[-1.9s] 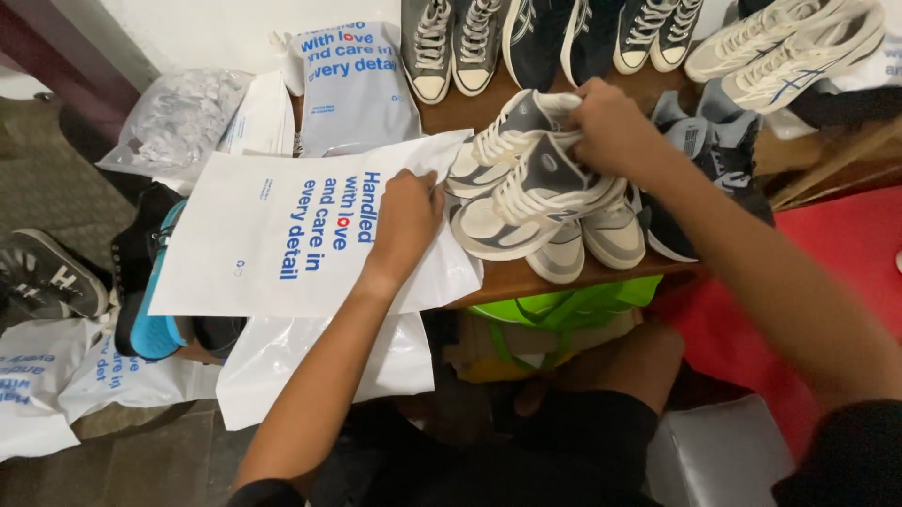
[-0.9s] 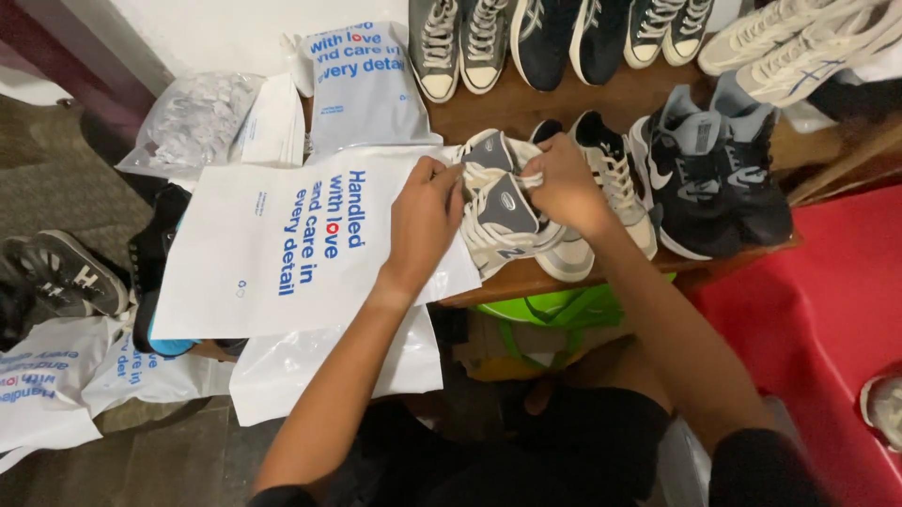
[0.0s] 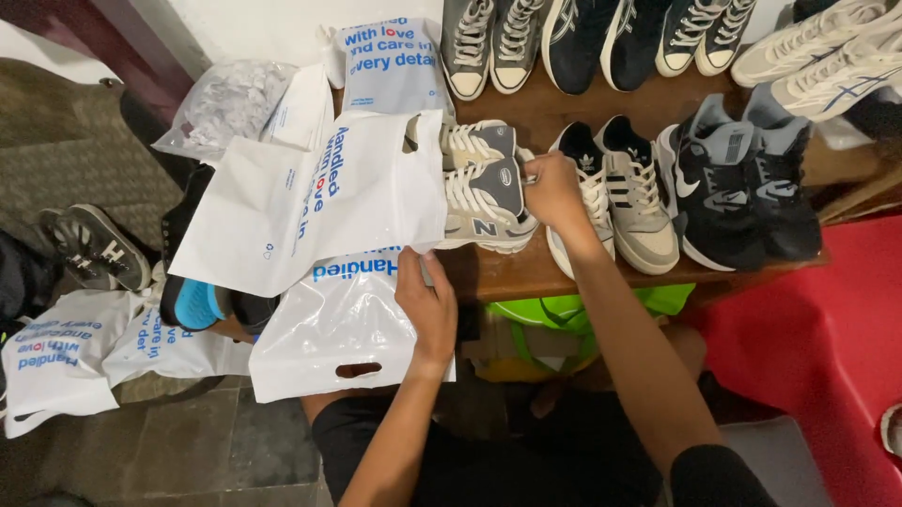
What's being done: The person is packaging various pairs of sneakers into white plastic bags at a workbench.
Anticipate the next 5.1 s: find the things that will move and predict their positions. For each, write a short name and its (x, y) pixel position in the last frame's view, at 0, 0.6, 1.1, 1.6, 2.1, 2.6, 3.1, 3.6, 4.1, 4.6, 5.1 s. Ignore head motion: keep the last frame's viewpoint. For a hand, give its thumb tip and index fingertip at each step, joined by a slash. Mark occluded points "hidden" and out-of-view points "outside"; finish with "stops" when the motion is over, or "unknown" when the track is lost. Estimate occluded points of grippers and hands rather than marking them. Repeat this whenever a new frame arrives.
grey and cream New Balance sneakers: (483, 186) (476, 206) (503, 235) (485, 259) (493, 257) (490, 260) (503, 246) (493, 236) (491, 239) (482, 269) (483, 281)
white printed plastic bag: (321, 201) (317, 217) (356, 178) (427, 133) (430, 124) (429, 125) (427, 130) (410, 129) (401, 149) (408, 145) (440, 148)
left hand: (427, 256)/(430, 251) (411, 236)/(401, 236) (436, 183)/(413, 193) (444, 197)/(416, 212) (427, 203)/(419, 218) (428, 199)/(417, 216) (427, 215)/(424, 232) (429, 247)/(423, 223) (441, 290)/(444, 302) (497, 220)/(499, 203) (518, 233)/(526, 232)
right hand: (508, 185)/(510, 176) (511, 213)/(511, 198) (517, 266)/(532, 258) (499, 285)/(509, 273) (517, 289)/(520, 264) (477, 307)/(482, 289) (503, 295)/(507, 278) (506, 290)/(512, 276) (506, 294)/(510, 281) (492, 306)/(493, 286) (496, 295)/(492, 272)

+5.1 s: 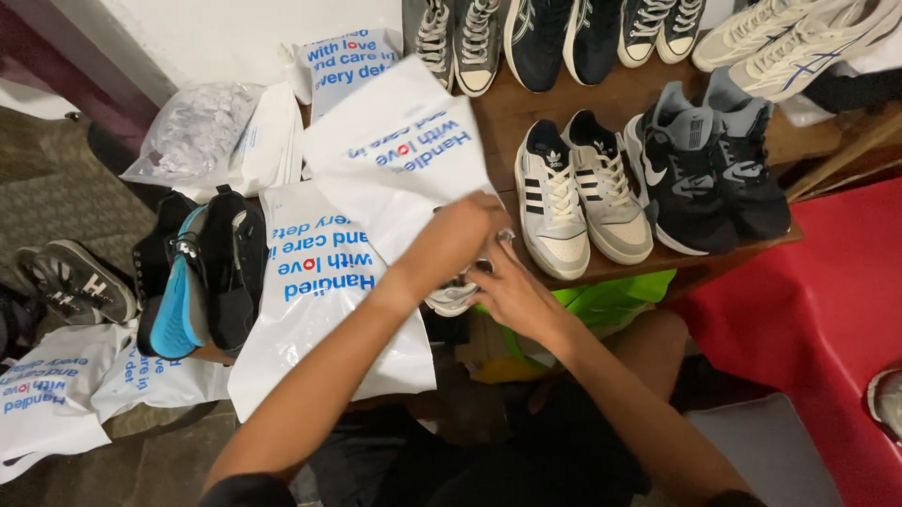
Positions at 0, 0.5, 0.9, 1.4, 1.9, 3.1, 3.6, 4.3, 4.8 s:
grey and cream New Balance sneakers: (458, 286) (456, 245) (451, 244) (441, 253) (455, 255) (425, 120) (420, 109) hidden hidden
white printed plastic bag: (402, 158) (422, 157) (410, 156) (407, 170) (408, 176) (433, 152) (432, 130) (431, 94) (430, 82)
left hand: (487, 236)/(495, 234) (403, 260)/(380, 223) (396, 259)/(380, 235) (398, 274)/(400, 265) (412, 284)/(393, 252) (320, 120)/(326, 124) (304, 82)/(311, 87) (272, 16)/(285, 34) unknown
right hand: (472, 298)/(467, 276) (472, 274)/(475, 261) (467, 271)/(469, 256) (454, 265)/(456, 249) (519, 240)/(521, 219) (537, 107)/(526, 113) (548, 67)/(534, 71) unknown

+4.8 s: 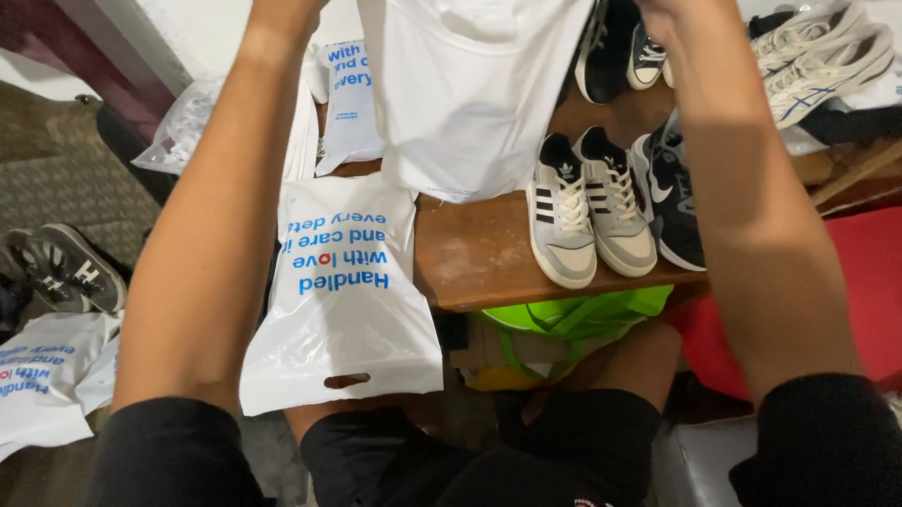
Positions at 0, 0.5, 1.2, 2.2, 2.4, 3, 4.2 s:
white printed plastic bag: (468, 89) (471, 75) (487, 268) (482, 257) (488, 261) (493, 264) (490, 270)

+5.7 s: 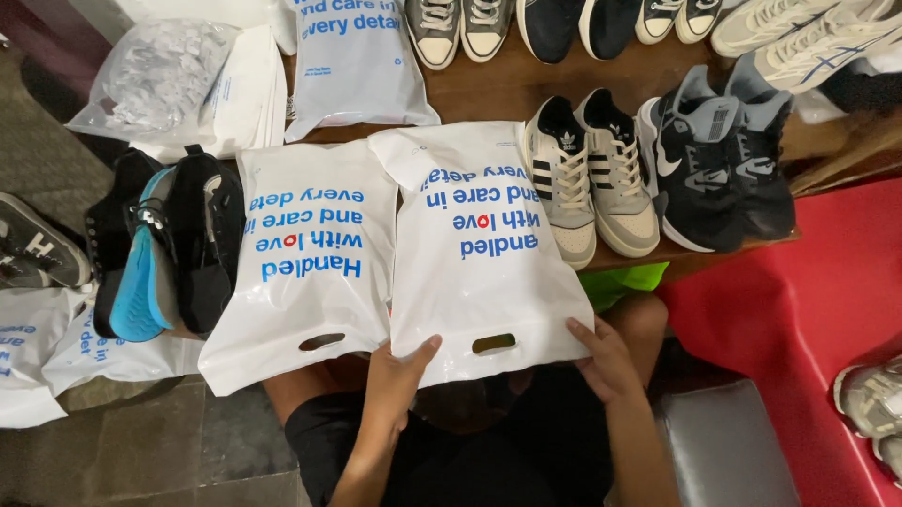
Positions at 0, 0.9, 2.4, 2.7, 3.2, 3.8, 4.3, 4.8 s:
white printed plastic bag: (482, 246) (484, 253) (494, 257) (491, 257) (489, 256) (493, 257) (462, 232) (462, 232)
left hand: (438, 336)/(424, 317) (443, 335)/(436, 323) (417, 340)/(422, 342) (398, 335)/(415, 335) (389, 333)/(407, 331) (403, 346)/(417, 337) (453, 257)/(462, 227) (436, 206)/(440, 177)
right hand: (571, 321)/(565, 308) (524, 373)/(499, 369) (455, 333)/(447, 336) (494, 334)/(491, 330) (576, 326)/(563, 318) (582, 341)/(587, 316) (549, 229)/(547, 201) (482, 213)/(504, 170)

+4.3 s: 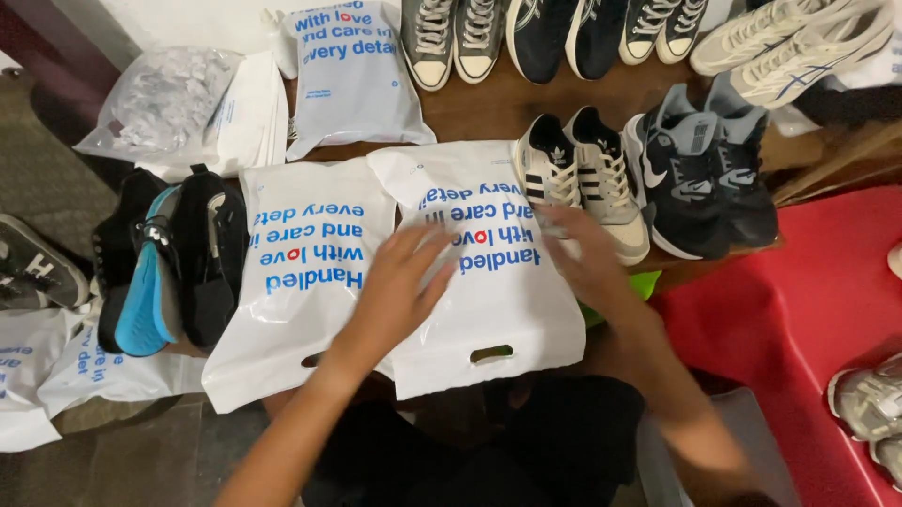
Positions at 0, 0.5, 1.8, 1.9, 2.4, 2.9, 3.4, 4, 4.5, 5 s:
white printed plastic bag: (479, 268) (479, 268) (479, 268) (479, 268) (465, 247) (464, 260) (467, 258) (579, 253) (595, 235) (607, 223)
white Adidas sneakers with black stripes: (582, 180) (582, 180) (582, 180) (582, 180) (577, 195) (571, 199) (579, 194) (580, 80) (465, 175) (456, 228)
left hand: (450, 270)/(458, 241) (433, 222)/(437, 195) (458, 238)/(453, 201) (458, 238)/(453, 201) (460, 235)/(429, 192) (472, 249)/(406, 206) (473, 253)/(415, 205) (580, 233)/(530, 185) (605, 277)/(557, 223) (603, 321)/(595, 274)
right hand: (542, 243)/(539, 216) (478, 229)/(498, 188) (459, 213)/(460, 182) (459, 213)/(460, 182) (572, 129)/(596, 137) (570, 140)/(583, 143) (579, 145)/(593, 138) outside (451, 103)/(480, 94) (438, 178)/(457, 170)

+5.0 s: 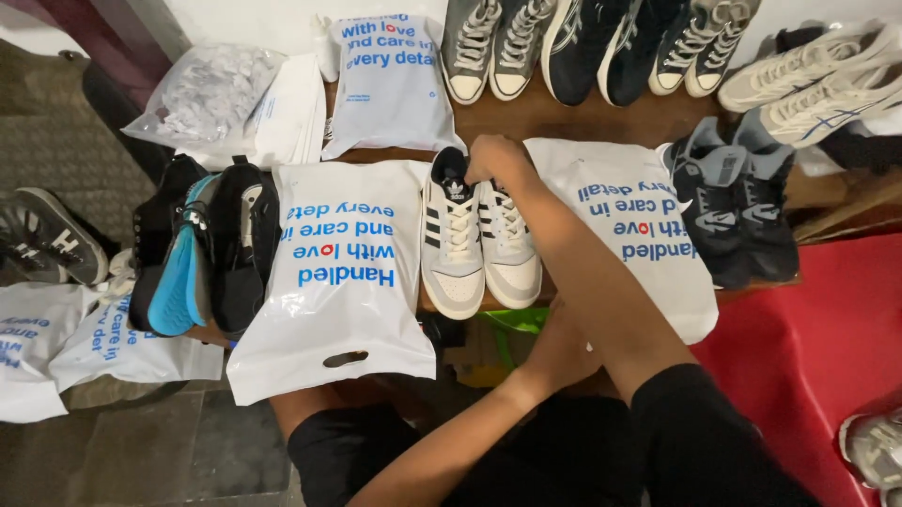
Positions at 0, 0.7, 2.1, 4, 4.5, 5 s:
white printed plastic bag: hidden hidden (260, 94) (204, 46) (381, 37) (494, 229)
left hand: (619, 334)/(614, 287) (336, 185)/(334, 175) (231, 113)/(221, 97) (195, 95)/(205, 79) (198, 83)/(204, 89) (420, 161)/(406, 141)
right hand: (464, 183)/(483, 177) (406, 138)/(403, 125) (293, 153)/(311, 150) outside outside (651, 132)/(652, 116)

